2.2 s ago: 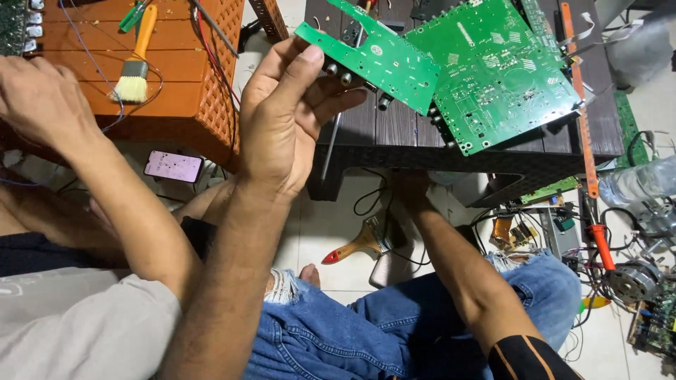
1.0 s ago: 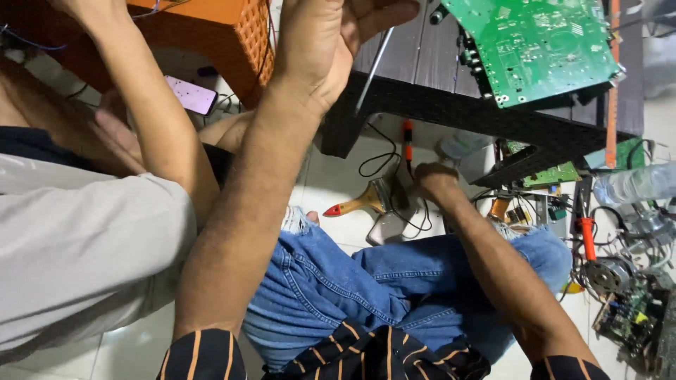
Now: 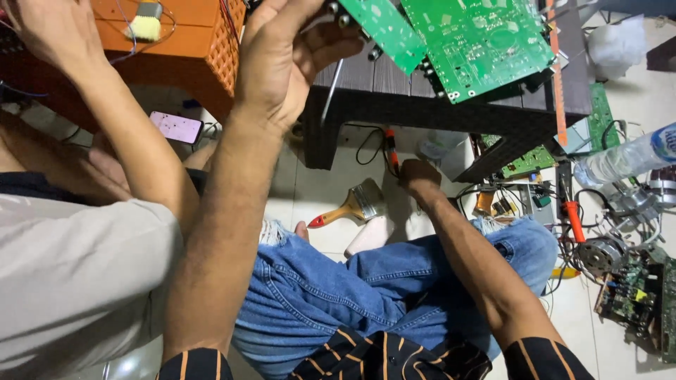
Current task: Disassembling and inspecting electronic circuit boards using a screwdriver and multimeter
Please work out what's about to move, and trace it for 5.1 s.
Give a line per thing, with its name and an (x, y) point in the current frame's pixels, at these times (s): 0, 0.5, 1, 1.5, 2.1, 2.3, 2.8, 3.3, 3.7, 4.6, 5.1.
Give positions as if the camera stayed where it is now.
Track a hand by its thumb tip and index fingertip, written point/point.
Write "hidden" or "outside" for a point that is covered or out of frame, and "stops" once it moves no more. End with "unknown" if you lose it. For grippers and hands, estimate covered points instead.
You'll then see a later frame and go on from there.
small notched green circuit board: (389, 27) (363, 26) (350, 28) (365, 44) (366, 40) (372, 40) (396, 47) (404, 62) (442, 58) (421, 64) (412, 67)
wooden paintbrush with red tip: (353, 207) (353, 207) (353, 207) (346, 208) (342, 208) (352, 174) (375, 173) (384, 179) stops
left hand: outside (297, 6)/outside (286, 8)/outside (285, 21)/(301, 12) (299, 17)/(311, 3) (312, 23)/(324, 3) (331, 27)/(341, 14) (350, 20)/(360, 6) (346, 20)/(356, 21) (380, 47)/(387, 56) (369, 43)/(382, 57)
right hand: (403, 182)/(407, 180) (400, 176)/(403, 179) (402, 194)/(401, 186) (361, 205)/(348, 188) (355, 206)/(346, 197) (368, 182)/(356, 165) (381, 172)/(383, 160) (428, 99)/(440, 66) (468, 85)/(456, 97) (440, 106)/(428, 114) (443, 106)/(429, 117)

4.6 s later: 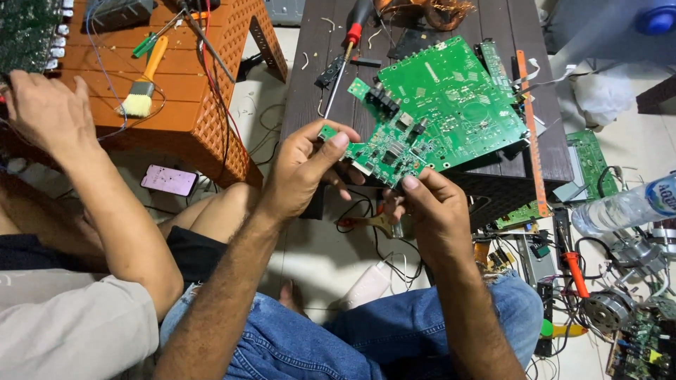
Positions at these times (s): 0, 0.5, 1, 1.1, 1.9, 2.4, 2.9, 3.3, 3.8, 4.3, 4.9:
small notched green circuit board: (389, 142) (381, 144) (387, 133) (388, 132) (395, 133) (344, 72) (344, 45) (338, 51) (301, 40) (304, 36) (315, 64)
long screwdriver with black and red handle: (343, 65) (343, 65) (343, 65) (343, 65) (343, 65) (343, 65) (343, 65) (343, 65) (343, 65) (335, 66) (527, 108)
left hand: (345, 134)/(355, 136) (334, 130)/(351, 137) (335, 130)/(350, 135) (335, 130)/(351, 135) (343, 115)/(358, 118) (319, 73)/(320, 71) (330, 55)/(329, 41) (317, 77)/(318, 53) (296, 83)/(290, 65) (297, 83)/(297, 62) (290, 97)/(300, 81)
right hand: (411, 179)/(402, 185) (414, 178)/(404, 186) (401, 185)/(394, 183) (403, 183)/(394, 186) (408, 184)/(392, 185) (457, 247)/(448, 234) (436, 285)/(430, 276) (421, 269)/(422, 264) (334, 188)/(325, 190) (336, 187)/(331, 187) (460, 248)/(424, 257)

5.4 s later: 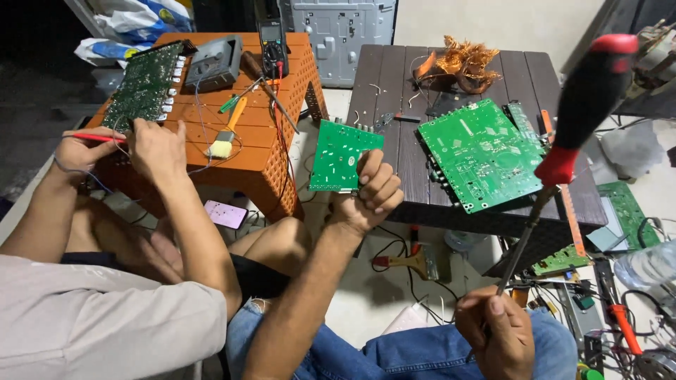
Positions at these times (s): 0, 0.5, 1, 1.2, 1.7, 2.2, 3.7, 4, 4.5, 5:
small notched green circuit board: (342, 156) (326, 164) (325, 167) (325, 167) (345, 167) (387, 162) (409, 173) (409, 150) (401, 150) (393, 150)
long screwdriver with black and red handle: (543, 198) (519, 195) (532, 254) (516, 251) (491, 249) (455, 234) (407, 139) stops
left hand: (357, 159)/(357, 179) (352, 157)/(349, 181) (355, 160)/(348, 180) (354, 162)/(346, 179) (355, 156)/(357, 174) (358, 154)/(356, 171) (383, 157)/(381, 176) (392, 138)/(407, 120) (389, 142)/(405, 119) (379, 132)/(411, 138)
right hand: (495, 300)/(463, 303) (478, 300)/(453, 302) (490, 304)/(467, 288) (493, 294)/(464, 285) (474, 289)/(450, 280) (444, 280)/(436, 262) (428, 179)/(420, 172) (424, 173)/(421, 157) (410, 178)/(405, 157) (395, 182)/(396, 164)

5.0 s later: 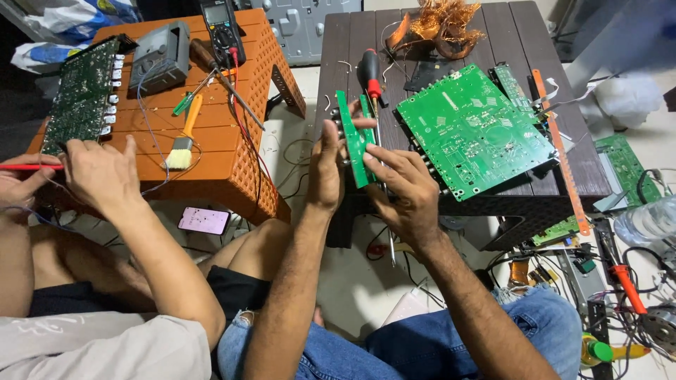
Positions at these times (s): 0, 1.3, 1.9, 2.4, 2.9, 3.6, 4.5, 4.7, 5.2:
small notched green circuit board: (357, 141) (358, 154) (354, 169) (350, 172) (343, 167) (344, 176) (376, 176) stops
wooden paintbrush with red tip: (389, 248) (389, 248) (389, 248) (389, 248) (408, 263) (463, 265) stops
orange and black soldering iron: (399, 222) (399, 222) (399, 222) (399, 222) (411, 226) (428, 232) (455, 278) (455, 285) (470, 253)
left hand: (336, 124)/(376, 124) (332, 118)/(341, 105) (344, 130)/(355, 117) (343, 130)/(351, 120) (329, 120)/(344, 113) (339, 133)/(350, 113) (367, 141)/(370, 123) (361, 141)/(364, 123) (367, 142)/(365, 123)
right hand: (365, 177)/(362, 158) (414, 217)/(410, 204) (425, 264)/(435, 264) (402, 236)/(410, 245) (400, 224)/(409, 227) (429, 247)/(426, 250) (458, 308)/(465, 295) (459, 317)/(465, 305) (460, 297)/(482, 266)

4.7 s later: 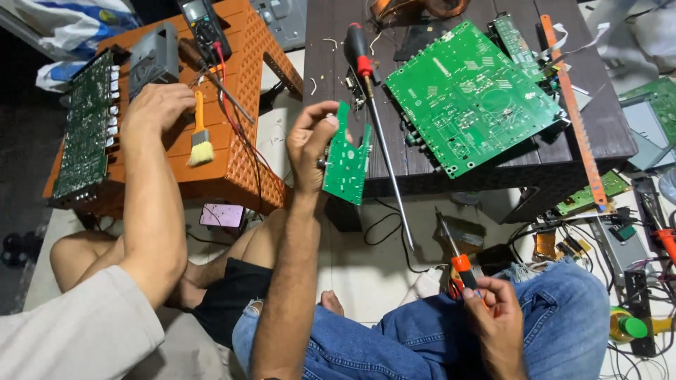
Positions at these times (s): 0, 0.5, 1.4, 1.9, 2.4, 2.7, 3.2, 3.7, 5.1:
orange and black soldering iron: (462, 266) (455, 238) (382, 191) (381, 197) (385, 193) (387, 194) (388, 195) (388, 196) (394, 195)
right hand: (470, 299)/(477, 285) (453, 283)/(477, 249) (387, 242)/(391, 205) (394, 246)/(394, 211) (400, 242)/(398, 204) (401, 245)/(400, 205) (399, 246)/(398, 206) (400, 245)/(400, 205) (407, 243)/(407, 203)

